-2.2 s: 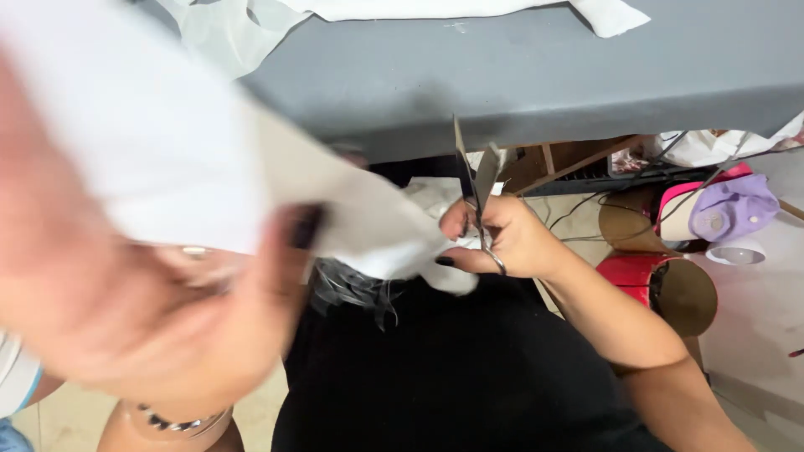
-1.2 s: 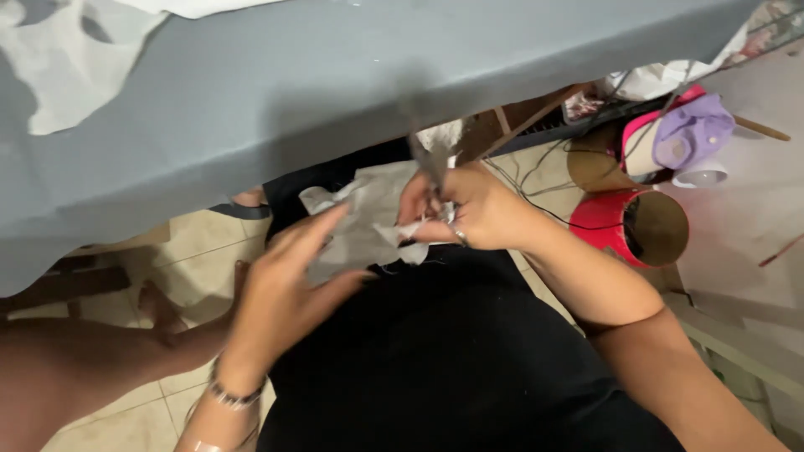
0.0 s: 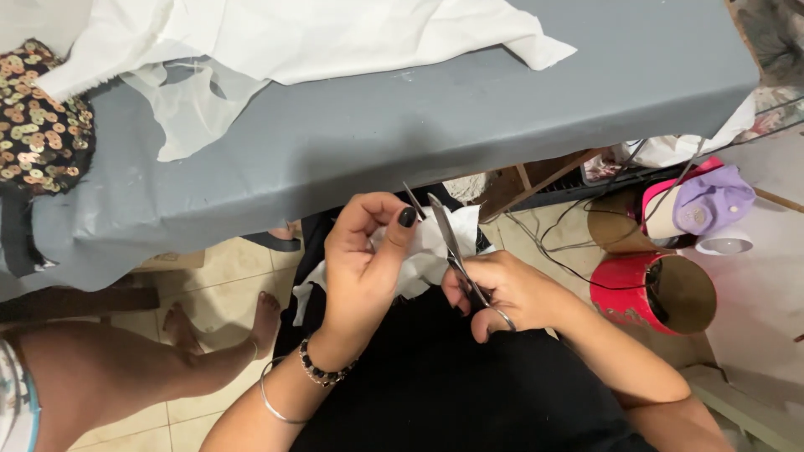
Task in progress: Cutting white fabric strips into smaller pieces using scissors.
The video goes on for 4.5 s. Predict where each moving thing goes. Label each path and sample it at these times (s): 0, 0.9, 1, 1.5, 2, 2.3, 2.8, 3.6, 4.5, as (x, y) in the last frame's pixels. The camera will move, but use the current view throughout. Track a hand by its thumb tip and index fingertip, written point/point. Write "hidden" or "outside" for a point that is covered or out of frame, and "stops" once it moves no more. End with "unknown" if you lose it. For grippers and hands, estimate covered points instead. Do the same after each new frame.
metal scissors: (455, 257) (448, 260) (448, 260) (447, 269) (464, 278) (503, 198) (637, 174) (641, 166) (606, 186)
frayed white fabric strip: (408, 251) (406, 250) (406, 250) (403, 250) (392, 293) (427, 287) (500, 217) (452, 217) (408, 241)
left hand: (407, 210)/(406, 208) (421, 228)/(419, 230) (418, 227)/(418, 231) (412, 232)/(413, 241) (397, 285)/(396, 284) (453, 282)/(448, 269) (435, 305)/(425, 298) (307, 276)/(304, 269) (289, 271)/(284, 261)
right hand: (479, 345)/(451, 302) (466, 344)/(449, 305) (461, 343)/(450, 307) (455, 344)/(458, 311) (500, 327)/(484, 311) (453, 287)/(452, 253) (557, 189)/(577, 183) (583, 186)/(592, 180) (539, 207)/(543, 208)

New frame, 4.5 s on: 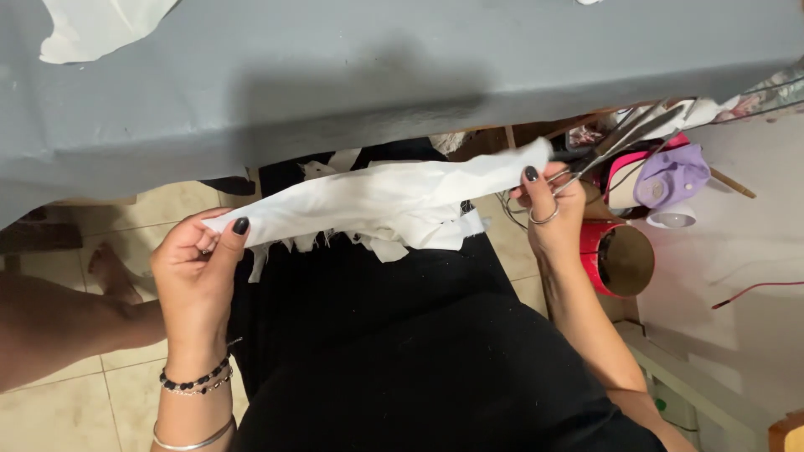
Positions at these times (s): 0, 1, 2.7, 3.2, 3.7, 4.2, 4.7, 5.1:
metal scissors: (601, 151) (679, 171) hidden hidden outside (520, 213) (500, 229) (505, 230)
frayed white fabric strip: (383, 195) (431, 190) (414, 28) outside (387, 30) (409, 70) (419, 76) (428, 82)
left hand: (240, 222)/(233, 208) (256, 244)/(267, 235) (342, 284)/(363, 285) (429, 222)/(457, 210) (475, 207)/(490, 177) (467, 205)/(468, 185) (474, 191)/(474, 169) (480, 197)/(476, 171)
right hand: (527, 168)/(530, 168) (606, 157)/(625, 160) unknown

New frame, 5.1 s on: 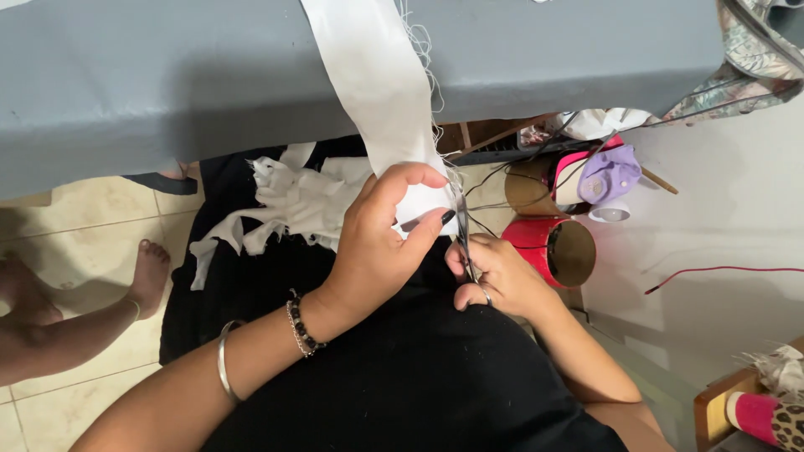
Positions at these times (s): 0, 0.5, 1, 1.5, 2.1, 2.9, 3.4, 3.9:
left hand: (440, 209)/(435, 182) (441, 211)/(437, 178) (442, 214)/(438, 180) (436, 215)/(427, 176) (443, 227)/(429, 153) (450, 241)/(437, 158) (450, 244)/(439, 161) (454, 237)/(450, 162)
right hand: (459, 312)/(456, 272) (454, 306)/(459, 278) (454, 307)/(454, 273) (447, 302)/(455, 279) (458, 311)/(450, 265) (444, 296)/(455, 268) stops

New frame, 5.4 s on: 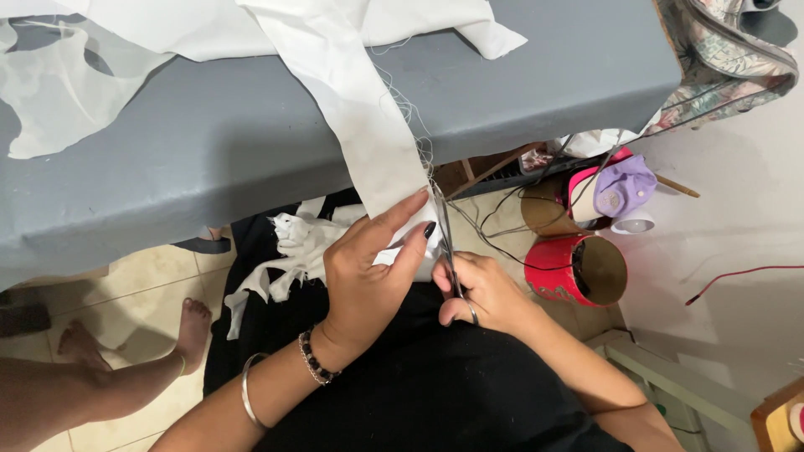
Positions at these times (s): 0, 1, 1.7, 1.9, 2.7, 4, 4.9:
metal scissors: (447, 254) (445, 253) (445, 246) (450, 245) (467, 249) (450, 244) (449, 237)
frayed white fabric strip: (367, 126) (367, 125) (372, 129) (374, 131) (385, 163) (389, 170) (391, 169)
left hand: (427, 225)/(422, 195) (428, 240)/(420, 200) (427, 249)/(422, 210) (427, 248)/(421, 209) (426, 201)/(421, 153) (434, 224)/(425, 160) (437, 238)/(421, 163)
right hand: (444, 326)/(442, 289) (448, 331)/(441, 288) (434, 306)/(444, 284) (445, 316)/(446, 283) (443, 284)/(450, 279) (440, 309)/(450, 282) (445, 317)/(448, 278)

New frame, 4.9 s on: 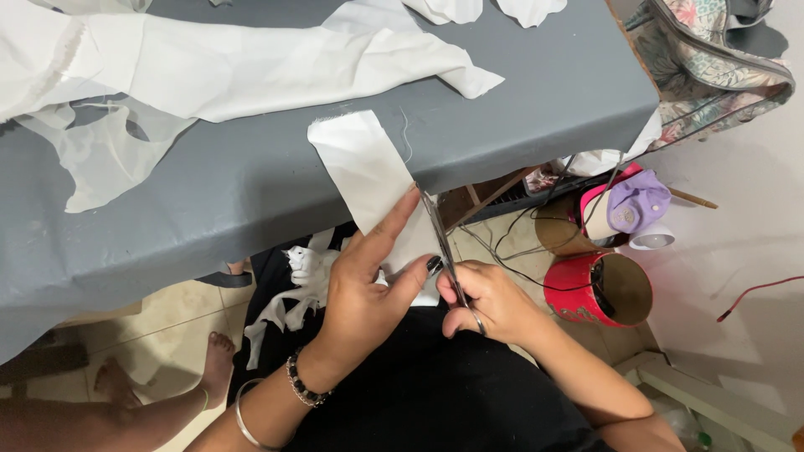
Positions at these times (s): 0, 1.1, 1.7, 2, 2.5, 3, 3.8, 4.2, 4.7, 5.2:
metal scissors: (447, 260) (483, 242) (456, 272) (455, 273) (454, 268) (491, 250) (501, 237) (503, 248) (491, 245) (438, 276)
frayed white fabric strip: (383, 201) (392, 232) (381, 213) (398, 219) (400, 221) (398, 222) (381, 253) (404, 280) (381, 250) (367, 225)
left hand: (430, 262)/(409, 194) (405, 230)/(380, 173) (408, 241)/(382, 183) (420, 247)/(401, 189) (432, 252)/(418, 196) (427, 253)/(409, 196) (382, 273)/(392, 249) (374, 285)/(385, 233) (398, 277)/(370, 223) (405, 262)/(356, 186)
right hand: (445, 338)/(449, 300) (436, 294)/(453, 293) (464, 358)/(452, 311) (464, 353)/(453, 311) (456, 341)/(451, 306) (501, 335)/(452, 291) (436, 287)/(430, 266) (438, 295)/(430, 272) (430, 304)/(434, 271) (447, 356)/(435, 307)

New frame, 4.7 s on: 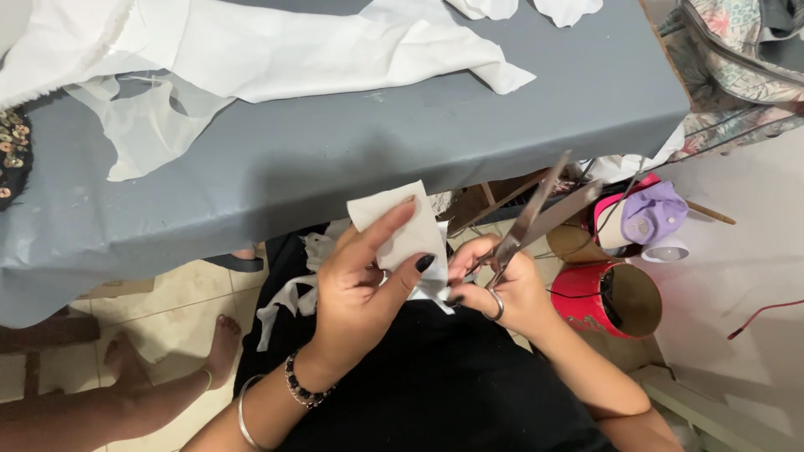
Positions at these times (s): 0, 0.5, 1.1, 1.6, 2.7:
metal scissors: (513, 241) (458, 268) (450, 266) stops
frayed white fabric strip: (404, 239) (394, 212) (390, 211) (388, 213) (396, 214)
left hand: (421, 265)/(397, 210) (429, 251)/(387, 172) (420, 241)/(380, 170) (423, 245)/(379, 179) (425, 247)/(388, 187)
right hand: (448, 295)/(453, 264) (465, 346)/(452, 299) (443, 345)/(448, 300) (437, 337)/(451, 286) (432, 326)/(453, 294)

